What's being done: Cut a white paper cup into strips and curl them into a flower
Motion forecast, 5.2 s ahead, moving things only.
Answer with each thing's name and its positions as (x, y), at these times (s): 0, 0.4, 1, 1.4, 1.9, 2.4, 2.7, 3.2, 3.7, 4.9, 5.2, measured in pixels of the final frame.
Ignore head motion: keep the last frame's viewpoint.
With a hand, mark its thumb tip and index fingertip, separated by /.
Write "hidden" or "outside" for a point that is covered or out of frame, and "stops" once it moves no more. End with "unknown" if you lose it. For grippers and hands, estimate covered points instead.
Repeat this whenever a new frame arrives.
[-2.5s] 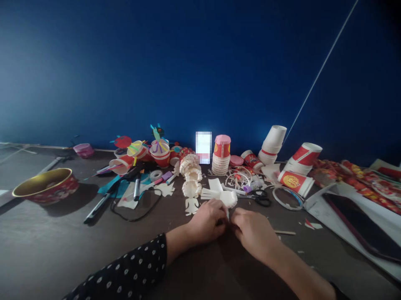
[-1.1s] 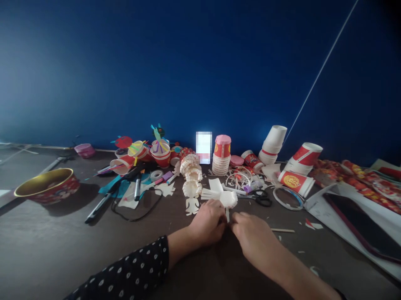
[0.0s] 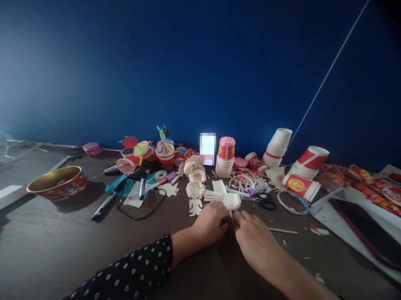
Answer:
left hand: (226, 223)/(229, 225) (226, 224)/(230, 227) (229, 223)/(230, 227) (228, 223)/(229, 225) (220, 223)/(229, 219) (230, 221)/(229, 223) (229, 218)/(228, 222) (229, 218)/(229, 224) (230, 218)/(228, 223) (227, 215)/(229, 216) (225, 212)/(228, 213)
right hand: (238, 226)/(232, 229) (240, 227)/(233, 228) (243, 231)/(235, 235) (244, 231)/(236, 235) (246, 230)/(235, 231) (244, 226)/(232, 225) (243, 224)/(232, 223) (254, 228)/(244, 230) (247, 233)/(237, 226) (246, 229)/(236, 227) (244, 224)/(236, 221)

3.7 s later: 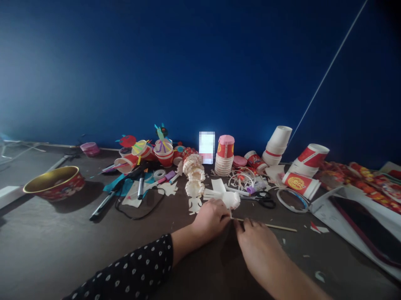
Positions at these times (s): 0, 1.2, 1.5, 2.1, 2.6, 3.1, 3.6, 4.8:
thin wooden stick: (269, 225) (275, 224) (275, 223) (275, 222) (277, 221) stops
left hand: (229, 217)/(228, 222) (226, 214)/(229, 215) (225, 211)/(228, 212) (228, 213)/(229, 219) (226, 214)/(229, 214) (227, 212)/(228, 216) (226, 212)/(228, 216) (231, 209)/(229, 212)
right hand: (246, 232)/(237, 224) (246, 227)/(236, 226) (244, 223)/(235, 220) (246, 223)/(235, 217) (248, 226)/(236, 222) (249, 225)/(236, 219) (249, 224)/(235, 216) (248, 220)/(235, 215)

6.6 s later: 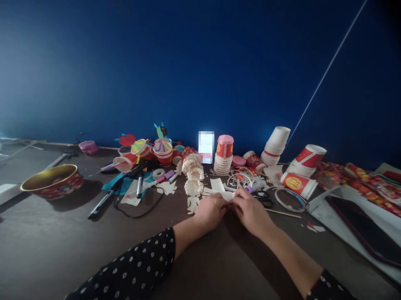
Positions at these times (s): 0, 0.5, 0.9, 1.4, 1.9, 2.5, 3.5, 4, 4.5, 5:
thin wooden stick: (273, 211) (272, 211) (274, 211) (274, 211) (273, 211) (271, 211) (272, 210) (273, 210) (274, 211) (243, 203)
left hand: (226, 208)/(227, 210) (225, 207)/(226, 210) (226, 207)/(227, 209) (227, 207)/(228, 209) (226, 209)/(227, 210) (225, 205)/(225, 209) (224, 204)/(229, 204) (222, 214)/(226, 215) (224, 236)/(226, 221) (224, 233)/(226, 222)
right hand: (234, 204)/(230, 208) (235, 205)/(230, 210) (240, 208)/(228, 206) (235, 204)/(231, 210) (233, 204)/(229, 211) (232, 204)/(230, 212) (232, 205)/(229, 210) (234, 206)/(230, 212) (235, 206)/(229, 210) (248, 202)/(245, 203)

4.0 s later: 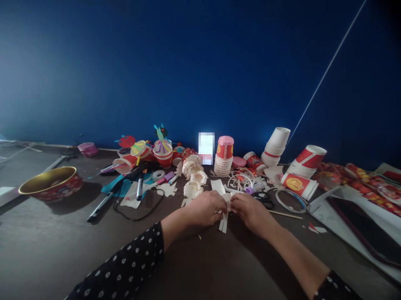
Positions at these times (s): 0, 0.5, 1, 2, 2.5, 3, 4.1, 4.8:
thin wooden stick: (274, 212) (275, 212) (243, 204) (286, 225) (232, 226) (284, 236) (283, 238) (289, 240)
left hand: (222, 216)/(227, 217) (225, 238)/(227, 223) (225, 235)/(227, 224) (230, 224)/(229, 224) (227, 226)/(227, 227) (226, 229)/(226, 229) stops
right hand: (234, 207)/(231, 213) (236, 207)/(230, 211) (249, 204)/(245, 204) (240, 225)/(238, 227) (235, 229)/(234, 231) (234, 227)/(232, 229) (234, 225)/(233, 227) (237, 229)/(233, 232)

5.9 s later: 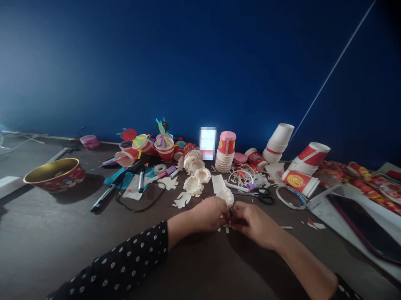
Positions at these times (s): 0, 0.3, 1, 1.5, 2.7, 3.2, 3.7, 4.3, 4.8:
thin wooden stick: (284, 227) (285, 227) (284, 229) (285, 228) (276, 223) (275, 223) (277, 220) (275, 218) (272, 217)
right hand: (235, 226)/(233, 230) (235, 226)/(233, 230) (238, 224)/(236, 230) (243, 227)/(238, 237) (239, 222)/(230, 224) (243, 224)/(233, 228) (247, 227)/(235, 231) (242, 223)/(232, 227) (239, 221)/(232, 223)

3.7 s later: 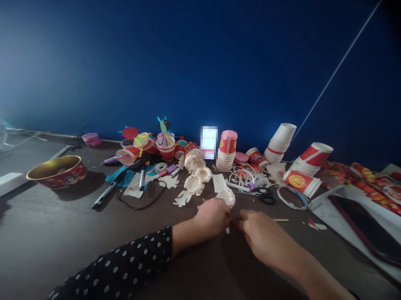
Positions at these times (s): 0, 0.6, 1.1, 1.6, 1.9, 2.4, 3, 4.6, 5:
thin wooden stick: (278, 220) (275, 218) (273, 217) (271, 215) (270, 215) (273, 214) (271, 214) (268, 211) (266, 210)
left hand: (227, 219)/(229, 222) (222, 214)/(228, 214) (220, 207)/(226, 209) (223, 208)/(227, 209) (226, 215)/(225, 219) (225, 215)/(225, 219) (220, 209)/(225, 212) (225, 211)/(224, 216) (224, 210)/(225, 215)
right hand: (247, 226)/(236, 230) (243, 223)/(232, 227) (239, 220)/(232, 223) (239, 219)/(232, 221) (236, 216)/(230, 221) (245, 224)/(228, 220) (239, 219)/(231, 221) (241, 221)/(229, 218) (238, 219)/(228, 215)

